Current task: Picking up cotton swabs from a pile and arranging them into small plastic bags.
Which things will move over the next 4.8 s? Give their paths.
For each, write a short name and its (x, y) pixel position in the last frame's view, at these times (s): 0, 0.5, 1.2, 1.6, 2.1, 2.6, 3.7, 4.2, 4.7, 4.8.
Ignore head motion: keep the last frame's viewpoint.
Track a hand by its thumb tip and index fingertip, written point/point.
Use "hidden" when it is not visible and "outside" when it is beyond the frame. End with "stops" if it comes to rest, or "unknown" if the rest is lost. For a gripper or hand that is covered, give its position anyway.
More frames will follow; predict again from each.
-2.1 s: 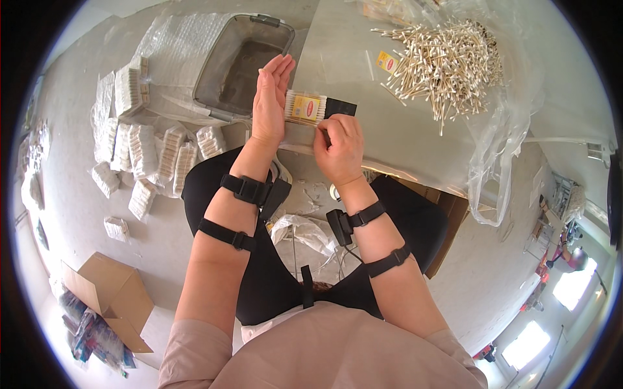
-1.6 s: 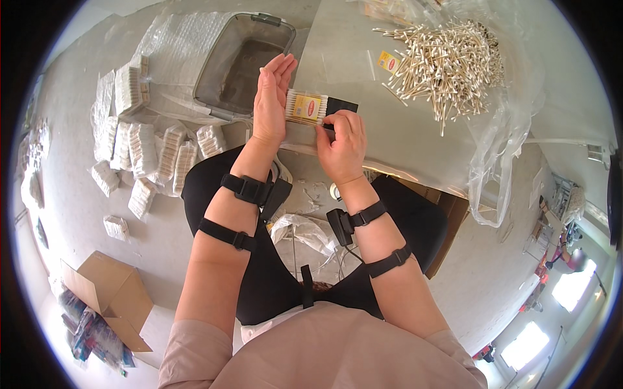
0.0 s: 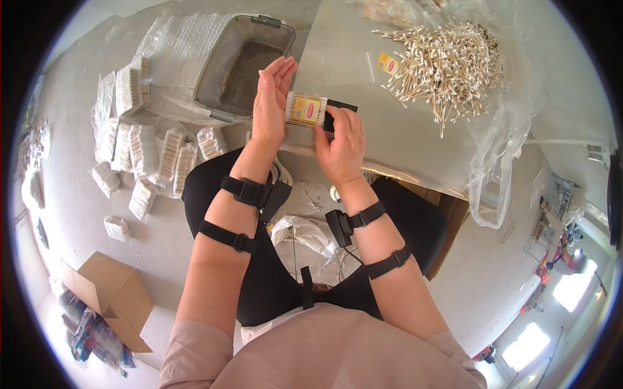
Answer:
left hand: (258, 69)/(286, 56) (260, 68)/(286, 56) (260, 69)/(287, 57) (275, 68)/(286, 63) (271, 74)/(281, 69) (280, 103)/(278, 92) (307, 113)/(311, 104) stops
right hand: (319, 127)/(329, 110) (318, 125)/(330, 104) (319, 125)/(329, 106) (334, 108)/(330, 98) (330, 115)/(331, 112) (329, 120)/(324, 119) (352, 88)/(344, 98) (349, 86)/(342, 98) stops

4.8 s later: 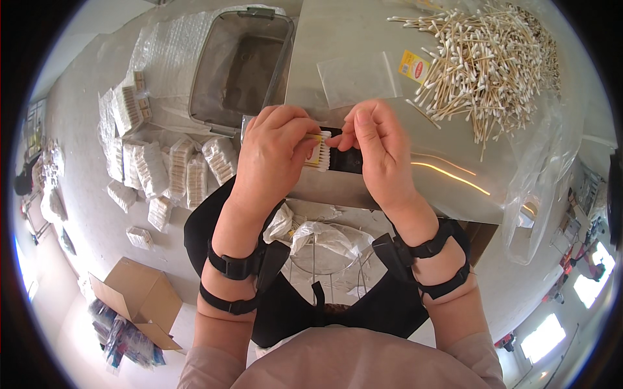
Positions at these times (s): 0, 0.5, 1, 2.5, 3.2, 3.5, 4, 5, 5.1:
small plastic bag of cotton swabs with yellow label: (313, 151) (308, 147) (304, 146) stops
left hand: (310, 140)/(311, 129) (295, 118)/(301, 109) (257, 128)/(283, 80) (394, 128)/(405, 110) (387, 170)/(385, 164) (389, 153)/(389, 144) (389, 153)/(388, 149) (385, 150)/(388, 146) (387, 146)/(390, 140)
right hand: (359, 111)/(351, 124) (329, 166)/(346, 121) (309, 181)/(335, 126) (413, 154)/(422, 151) (424, 148)/(428, 146) (424, 147)/(435, 144) (454, 137)/(460, 138) stops

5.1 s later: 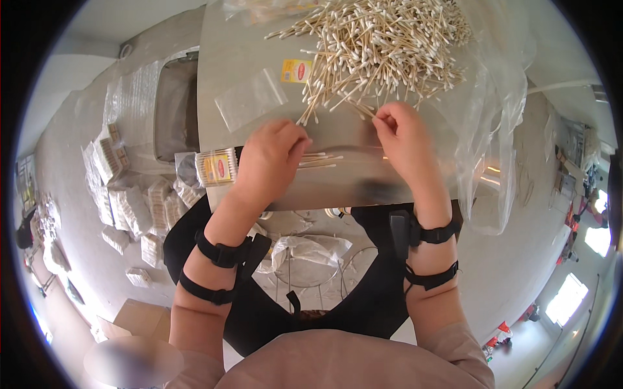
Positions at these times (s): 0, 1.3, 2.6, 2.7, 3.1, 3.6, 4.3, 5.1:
left hand: (303, 149)/(302, 143) (309, 145)/(301, 137) (304, 153)/(297, 138) (301, 150)/(295, 137) (301, 146)/(297, 142) (301, 140)/(299, 137) (298, 149)/(296, 145) (301, 132)/(298, 128)
right hand: (375, 122)/(380, 121) (356, 128)/(360, 125) (350, 131)/(352, 128) (352, 128)/(353, 125) (351, 130)/(351, 128) (352, 129)/(353, 126) (343, 135)/(345, 130) (364, 118)/(367, 117)

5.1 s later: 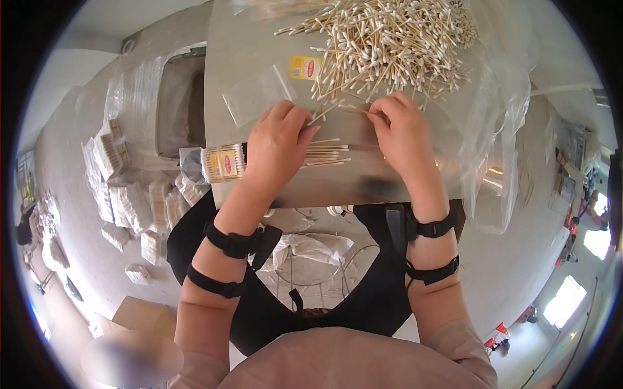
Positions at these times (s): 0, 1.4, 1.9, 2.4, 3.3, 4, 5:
left hand: (308, 129)/(305, 125) (293, 129)/(292, 125) (304, 145)/(302, 138) (304, 141)/(302, 137) (303, 120)/(305, 114) (300, 129)/(305, 123) (289, 136)/(302, 102)
right hand: (371, 116)/(373, 116) (346, 138)/(345, 133) (345, 130)/(346, 126) (343, 136)/(342, 134) (375, 120)/(378, 116) (369, 130)/(370, 127) (347, 135)/(337, 116)

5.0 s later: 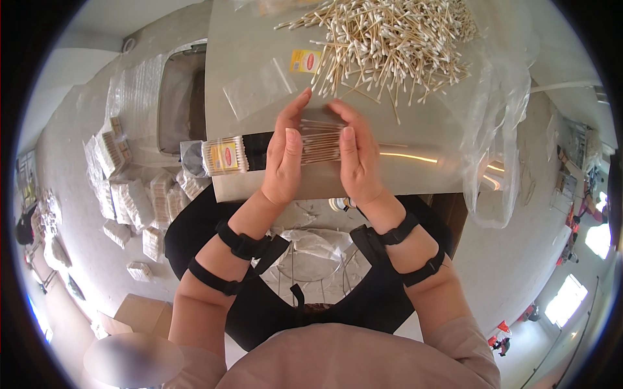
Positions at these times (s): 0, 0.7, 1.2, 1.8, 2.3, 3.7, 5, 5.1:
row of aligned cotton swabs: (320, 142) (315, 141) (321, 140) (314, 144) (303, 147) stops
left hand: (288, 128)/(302, 95) (310, 186)/(321, 119) (327, 160)/(320, 111) (298, 134)/(298, 96) (272, 136)/(282, 96) (265, 120)/(290, 95) stops
right hand: (346, 127)/(336, 109) (372, 105)/(348, 95) (365, 111)/(342, 102) (340, 125)/(328, 106) (327, 132)/(316, 113) (327, 152)/(330, 158) (329, 148)/(327, 151) (329, 146)/(326, 149)

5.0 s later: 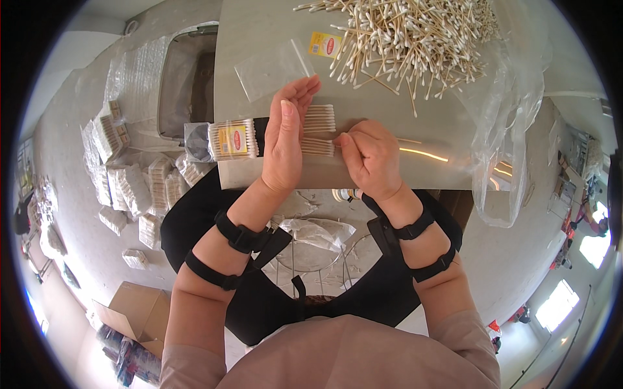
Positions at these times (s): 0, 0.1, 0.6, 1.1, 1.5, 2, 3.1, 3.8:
row of aligned cotton swabs: (316, 129) (316, 130) (316, 130) (316, 130) (316, 130) (316, 131) (317, 125) (302, 119)
right hand: (343, 136)/(340, 139) (344, 134)/(340, 137) (343, 127)/(339, 129) (343, 120)/(338, 121) (341, 119)/(338, 121) (335, 114)/(333, 112) (321, 136)/(325, 99) (312, 129)/(316, 96)

